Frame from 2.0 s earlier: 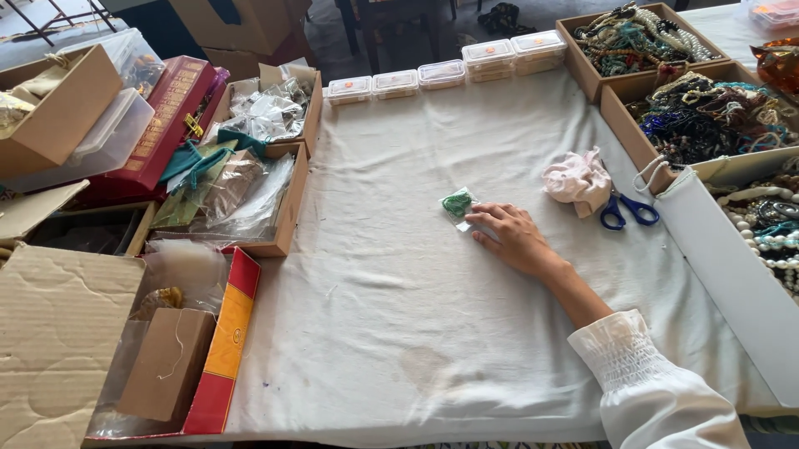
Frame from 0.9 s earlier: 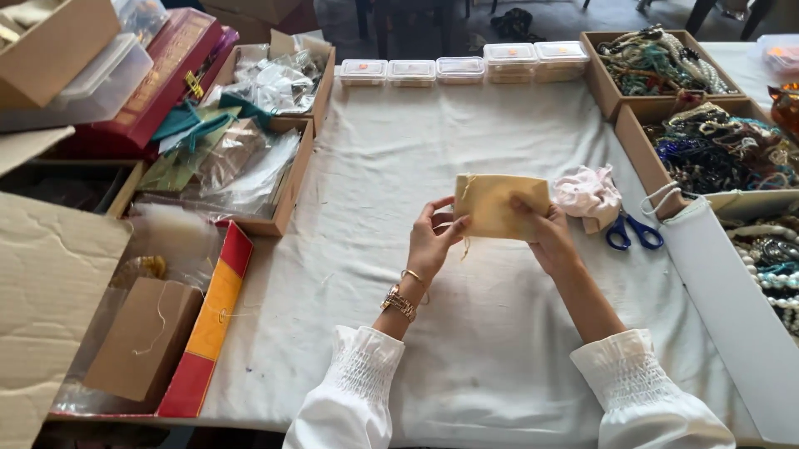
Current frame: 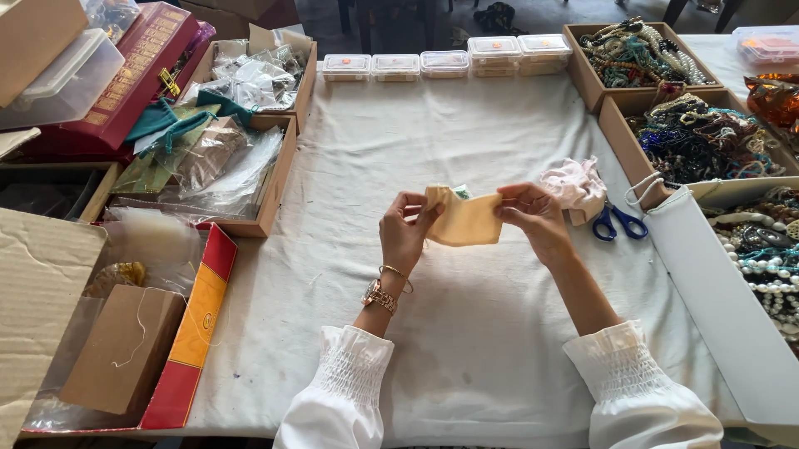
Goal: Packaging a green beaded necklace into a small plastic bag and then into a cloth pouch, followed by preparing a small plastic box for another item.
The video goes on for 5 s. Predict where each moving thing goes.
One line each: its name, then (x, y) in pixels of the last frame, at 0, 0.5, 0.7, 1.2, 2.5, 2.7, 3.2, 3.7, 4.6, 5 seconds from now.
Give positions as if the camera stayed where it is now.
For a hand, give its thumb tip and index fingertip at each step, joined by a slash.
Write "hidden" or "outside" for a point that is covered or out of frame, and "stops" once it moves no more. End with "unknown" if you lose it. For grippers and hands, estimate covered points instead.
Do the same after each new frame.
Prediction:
beige cloth drawstring pouch: (464, 218) (470, 210) (476, 217) (460, 200) (444, 194) (450, 194) (480, 210) (479, 211) (444, 228) (468, 204)
left hand: (443, 205)/(426, 198) (445, 207)/(437, 205) (462, 216)/(462, 202) (431, 199)/(418, 205) (478, 226)/(465, 215) (474, 224)/(465, 217) (485, 229)/(477, 206) (471, 220)/(465, 217) (416, 198)/(435, 192) (413, 186)/(440, 191)
right hand: (501, 209)/(503, 189) (505, 200)/(515, 187) (500, 205)/(505, 193) (495, 207)/(496, 194) (482, 217)/(476, 212) (479, 219)/(475, 215) (497, 203)/(486, 204) (478, 218)/(474, 212) (488, 213)/(458, 202) (501, 205)/(496, 196)

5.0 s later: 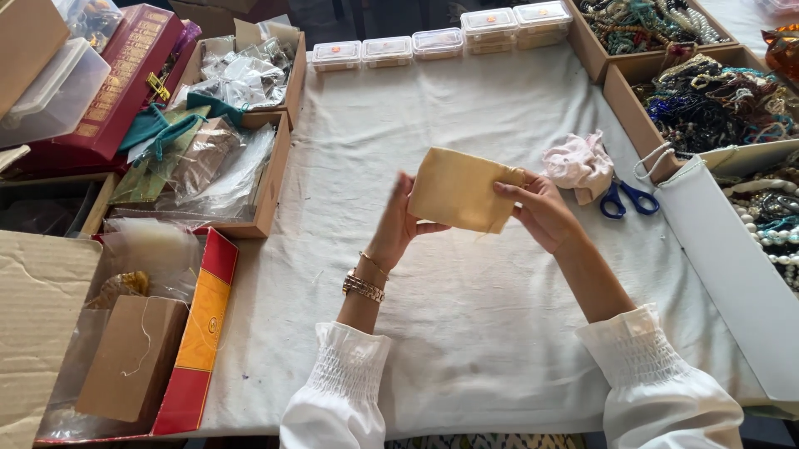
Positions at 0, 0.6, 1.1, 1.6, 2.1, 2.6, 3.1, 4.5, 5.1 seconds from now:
small plastic bag with green beaded necklace: (445, 193) (445, 193) (491, 207) (489, 205) (495, 205) (487, 207) (490, 204) (485, 212) (476, 220)
beige cloth drawstring pouch: (464, 191) (451, 211) (438, 210) (432, 212) (434, 213) (435, 213) (434, 219) (428, 215) (425, 218)
left hand: (405, 176)/(434, 179) (456, 222)/(431, 172) (465, 233)/(438, 193) (476, 241)/(458, 191) (481, 244)/(465, 185) (478, 245)/(457, 195) (472, 261)/(461, 196) (462, 214)/(465, 205) (467, 208)/(465, 199)
right hand: (498, 189)/(494, 180) (496, 198)/(496, 173) (511, 195)/(529, 194) (500, 218)/(501, 185) (503, 211)/(496, 185) (496, 220)/(485, 196) (496, 216)/(488, 193) (485, 223)/(479, 188) (482, 209)/(487, 192)

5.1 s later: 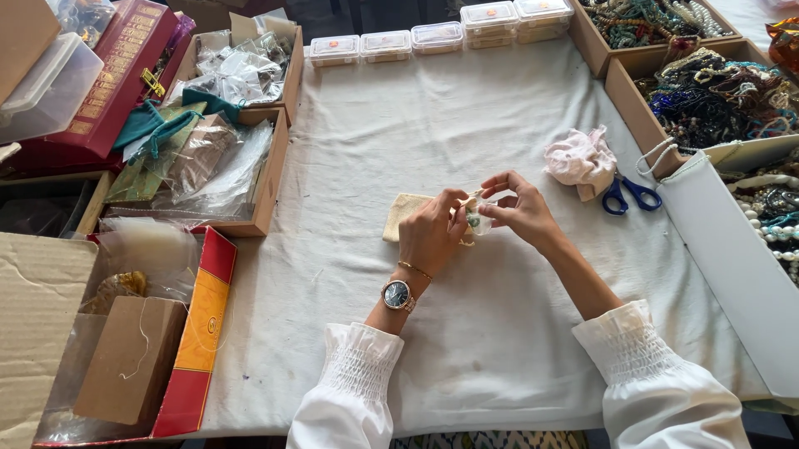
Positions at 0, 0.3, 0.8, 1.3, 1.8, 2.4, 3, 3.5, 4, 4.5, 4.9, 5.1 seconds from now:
small plastic bag with green beaded necklace: (477, 220) (476, 221) (467, 207) (489, 174) (477, 166) hidden hidden hidden hidden hidden hidden hidden
beige cloth drawstring pouch: (422, 216) (419, 215) (461, 204) (485, 188) (470, 190) (465, 197) (467, 189) (465, 195) (474, 193) (470, 198) (460, 193) (468, 189)
left hand: (465, 206)/(463, 197) (467, 206)/(462, 198) (446, 189)/(437, 180) (464, 201)/(458, 180) (444, 186)/(442, 165) (443, 185)/(446, 172) (436, 181)/(435, 172) (471, 203)/(454, 171) (463, 194)/(453, 183) (451, 198)/(445, 191) (460, 194)/(446, 170) (446, 188)/(438, 169)
right hand: (480, 207)/(484, 190) (484, 204)/(482, 198) (482, 208)/(478, 191) (519, 167)/(519, 157) (510, 172)/(510, 160) (496, 184)/(490, 164) (500, 176)/(504, 158) (496, 181)/(497, 163) (497, 180)/(500, 168) (489, 185)/(492, 176) (492, 179)/(507, 169) (503, 170)/(520, 162)

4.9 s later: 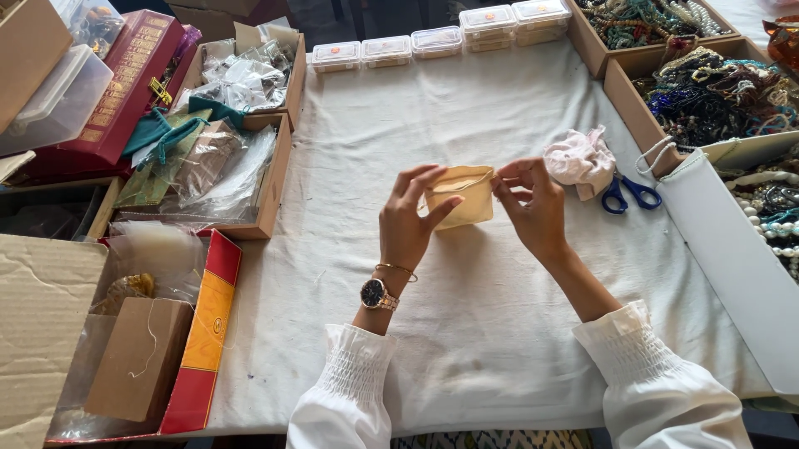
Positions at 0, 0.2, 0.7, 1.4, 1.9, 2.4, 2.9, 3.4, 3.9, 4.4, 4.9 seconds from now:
beige cloth drawstring pouch: (461, 196) (469, 191) (460, 200) (471, 189) (471, 189) (465, 190) (476, 210) (479, 201) (471, 197) (460, 187) (461, 187)
left hand: (460, 197)/(446, 173) (446, 191)/(439, 172) (432, 187)/(425, 172) (440, 196)/(423, 162) (449, 196)/(423, 160) (447, 197)/(422, 162) (446, 203)/(448, 196) (436, 189)/(451, 185) (455, 203)/(447, 180) (447, 193)/(435, 176) (456, 207)/(435, 174)
right hand: (492, 181)/(507, 171) (504, 172)/(520, 164) (499, 177)/(508, 164) (495, 186)/(494, 181) (505, 178)/(501, 174) (490, 198)/(487, 182) (500, 196)/(496, 191) (506, 189)/(506, 186) (512, 186)/(490, 173) (485, 196)/(488, 160) (486, 193)/(490, 163)

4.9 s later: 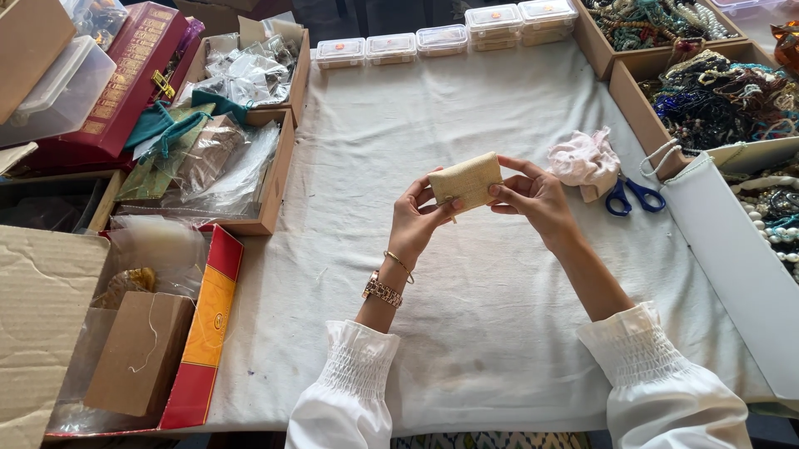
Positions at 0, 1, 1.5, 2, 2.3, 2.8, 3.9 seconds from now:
beige cloth drawstring pouch: (467, 183) (472, 209) (468, 220) (470, 223) (471, 217) (473, 221) (475, 209)
left hand: (463, 204)/(441, 170) (451, 212)/(457, 211) (459, 215)/(452, 200) (466, 235)/(460, 186) (465, 214)/(454, 205) (463, 211)/(456, 206) (461, 204)/(458, 204)
right hand: (493, 190)/(497, 160) (490, 206)/(486, 198) (483, 203)/(476, 183) (485, 223)/(473, 191) (486, 209)/(479, 179) (480, 206)/(477, 199) (484, 195)/(479, 192)

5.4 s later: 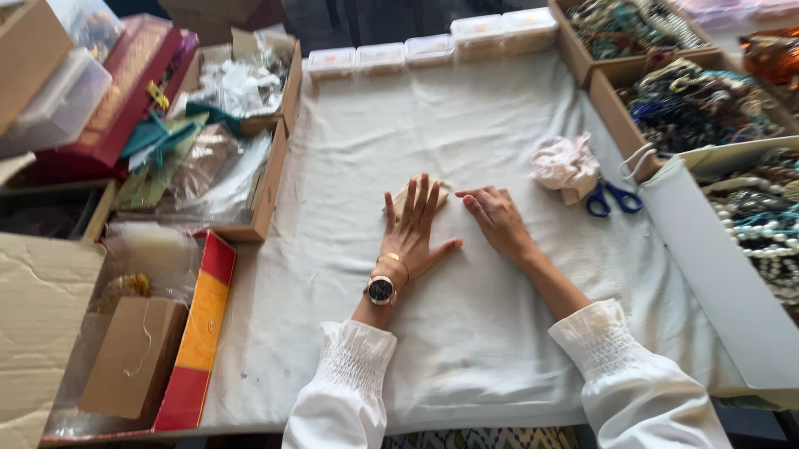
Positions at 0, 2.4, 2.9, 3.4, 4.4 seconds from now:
small clear plastic box with orange sticker: hidden (477, 276) (494, 200) (491, 207) (485, 200)
left hand: (465, 247)/(438, 187) (477, 314)/(460, 238) (487, 210)/(464, 189) (470, 211)/(459, 196) (478, 221)/(453, 200)

